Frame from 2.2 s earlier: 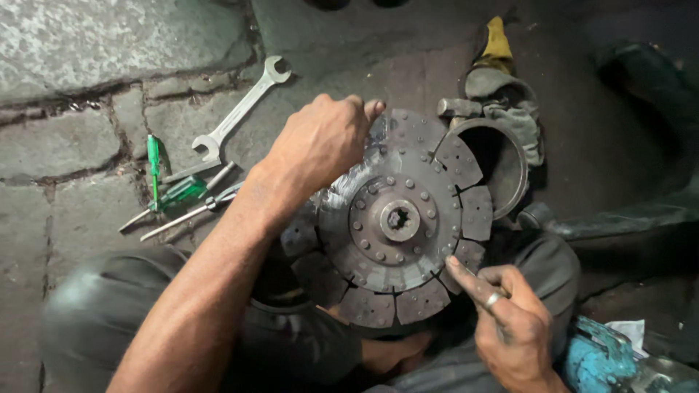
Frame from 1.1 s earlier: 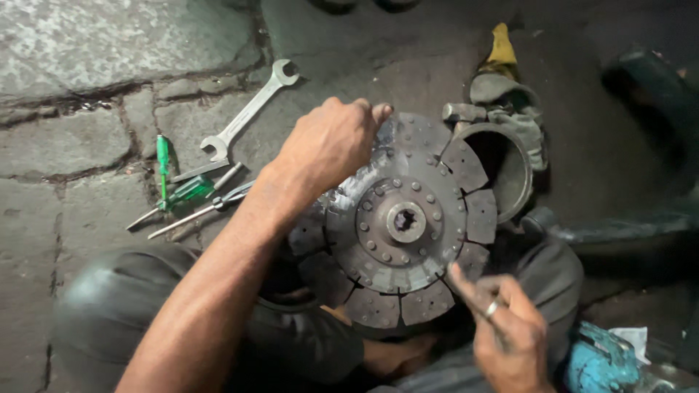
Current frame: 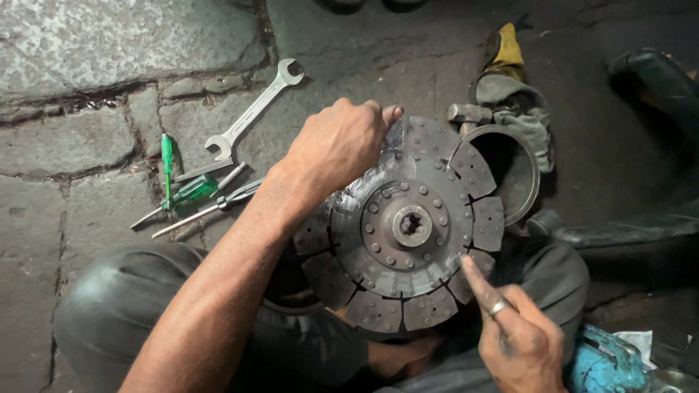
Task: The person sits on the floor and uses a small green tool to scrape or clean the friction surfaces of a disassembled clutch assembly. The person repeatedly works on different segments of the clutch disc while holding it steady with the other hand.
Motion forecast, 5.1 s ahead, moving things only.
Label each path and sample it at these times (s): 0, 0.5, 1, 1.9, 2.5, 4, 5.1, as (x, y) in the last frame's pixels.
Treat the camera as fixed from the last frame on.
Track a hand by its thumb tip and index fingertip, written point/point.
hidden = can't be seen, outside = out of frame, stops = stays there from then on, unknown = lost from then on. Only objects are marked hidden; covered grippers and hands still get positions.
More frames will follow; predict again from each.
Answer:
green utility knife: (500, 298) (491, 306) (492, 309) (488, 299) (484, 295) (473, 315) (477, 314)
right hand: (482, 304)/(466, 263) (487, 314)/(458, 269) (486, 314)/(460, 270) (474, 281)/(476, 264) (469, 273)/(470, 259) (464, 285)/(466, 268) (464, 287)/(467, 273)

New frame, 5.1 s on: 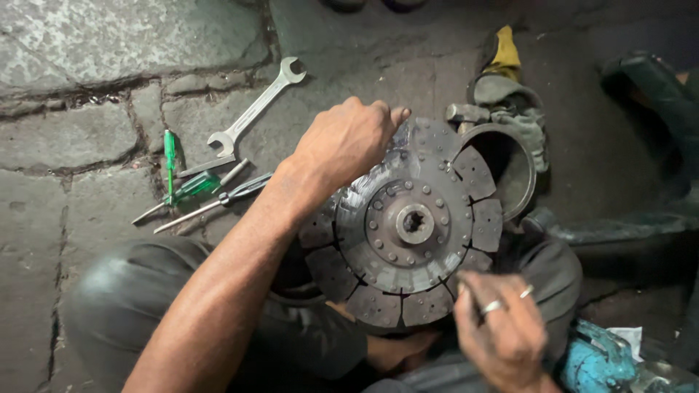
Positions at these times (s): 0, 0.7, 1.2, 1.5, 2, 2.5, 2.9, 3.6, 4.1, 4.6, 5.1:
green utility knife: (476, 307) (467, 303) (475, 294) (477, 280) (470, 289) (467, 295) (472, 271) (467, 281) (466, 297) (473, 298) (505, 328)
right hand: (464, 281)/(467, 267) (457, 273)/(459, 258) (463, 276)/(462, 257) (462, 269)/(461, 253) (463, 272)/(459, 252) (456, 268)/(453, 247) (457, 262)/(453, 245) (457, 270)/(454, 254) (453, 273)/(453, 255) (453, 277)/(461, 262) (512, 301)/(512, 283)

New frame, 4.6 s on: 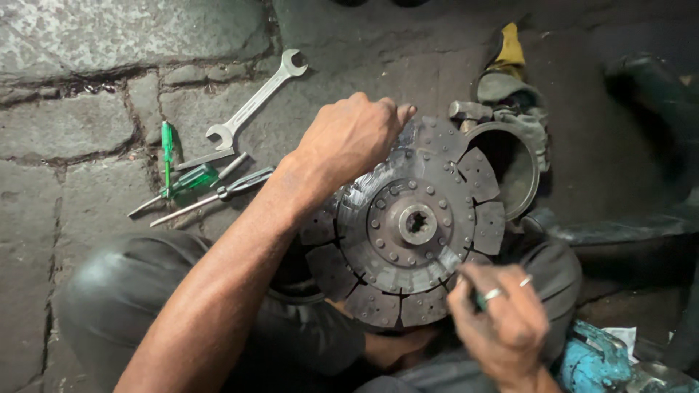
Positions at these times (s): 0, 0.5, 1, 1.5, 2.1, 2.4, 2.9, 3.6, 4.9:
round metal clutch disc: (414, 224) (412, 221) (409, 210) (405, 221) (407, 215) (406, 215) (411, 220) stops
green utility knife: (479, 299) (511, 329) (515, 353) (489, 350) (473, 355) (467, 350) (485, 310) (491, 294) (487, 302)
right hand: (460, 277)/(468, 262) (518, 302)/(519, 284) (535, 313)/(514, 300) (499, 358)/(478, 318) (484, 372)/(459, 335) (471, 391)/(459, 331) (485, 325)/(480, 289) (484, 306)/(473, 272) (481, 304)/(476, 271)

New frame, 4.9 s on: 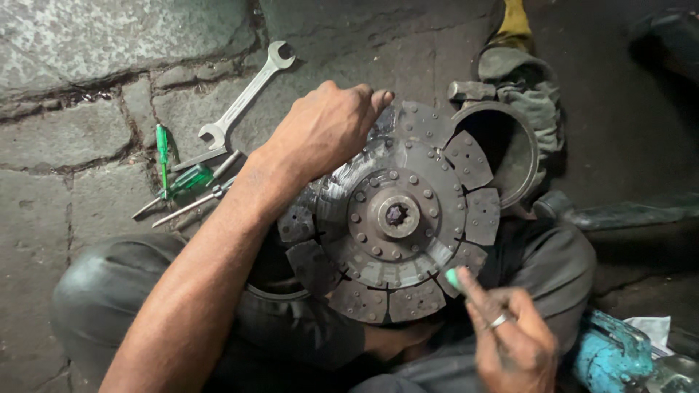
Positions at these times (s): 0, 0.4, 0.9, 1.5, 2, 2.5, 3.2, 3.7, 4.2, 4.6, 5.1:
round metal clutch disc: (396, 216) (395, 215) (396, 215) (394, 218) (397, 216) (397, 224) (385, 230) (415, 272) (375, 230) (378, 228) (379, 226)
green utility knife: (478, 300) (482, 291) (489, 287) (482, 298) (488, 279) (483, 292) (473, 302) (470, 299) (467, 296) (465, 293) (477, 294)
left hand: (387, 95)/(359, 117) (387, 95)/(359, 117) (388, 95)/(361, 116) (389, 95)/(362, 115) (389, 97)/(362, 121) (403, 110)/(376, 130) (410, 119)/(381, 134) (434, 217)/(423, 215) (390, 127)/(365, 130) (396, 118)/(367, 127) (396, 113)/(365, 124)
right hand: (474, 302)/(466, 268) (483, 300)/(468, 268) (487, 297)/(471, 266) (482, 302)/(463, 270) (481, 295)/(466, 258) (485, 300)/(477, 266) (493, 322)/(479, 286) (452, 235)/(440, 206) unknown

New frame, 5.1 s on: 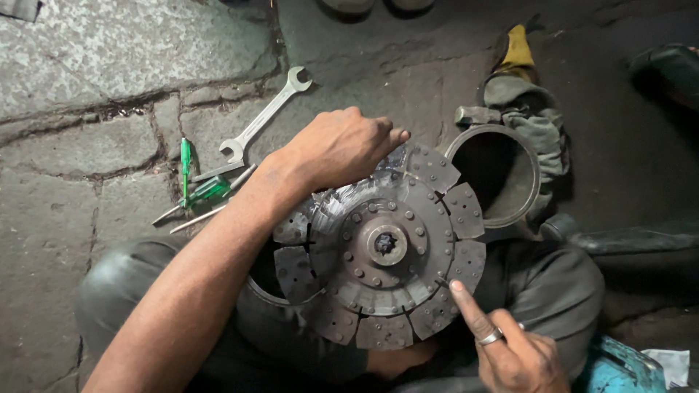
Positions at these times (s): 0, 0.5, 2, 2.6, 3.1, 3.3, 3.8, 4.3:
right hand: (493, 333)/(456, 292) (493, 329)/(451, 294) (478, 325)/(450, 292) (474, 330)/(451, 290) (478, 327)/(458, 299) (472, 328)/(476, 332) (472, 324)/(447, 287) (469, 324)/(447, 288)

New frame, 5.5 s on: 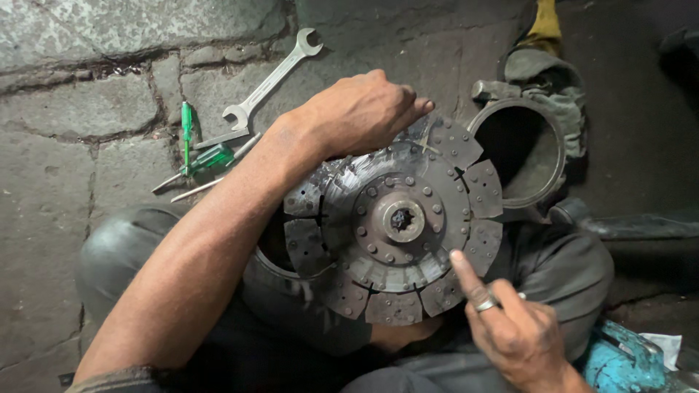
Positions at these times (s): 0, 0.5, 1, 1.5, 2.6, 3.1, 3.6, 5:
round metal clutch disc: (401, 221) (401, 221) (402, 221) (375, 234) (387, 225) (401, 227) (409, 222) (410, 221)
green utility knife: (485, 290) (481, 300) (476, 301) outside (633, 250) (561, 274) (487, 304) (490, 297)
left hand: (426, 108)/(394, 123) (428, 107)/(394, 124) (428, 107)/(396, 121) (405, 134)/(381, 138) (409, 132)/(384, 137) (429, 116)/(401, 128) (438, 110)/(405, 125) (441, 106)/(409, 120)
right hand: (476, 300)/(459, 270) (480, 305)/(454, 262) (476, 311)/(455, 268) outside (670, 268)/(671, 190) (572, 277)/(569, 217) (483, 305)/(472, 278) (482, 301)/(467, 266)

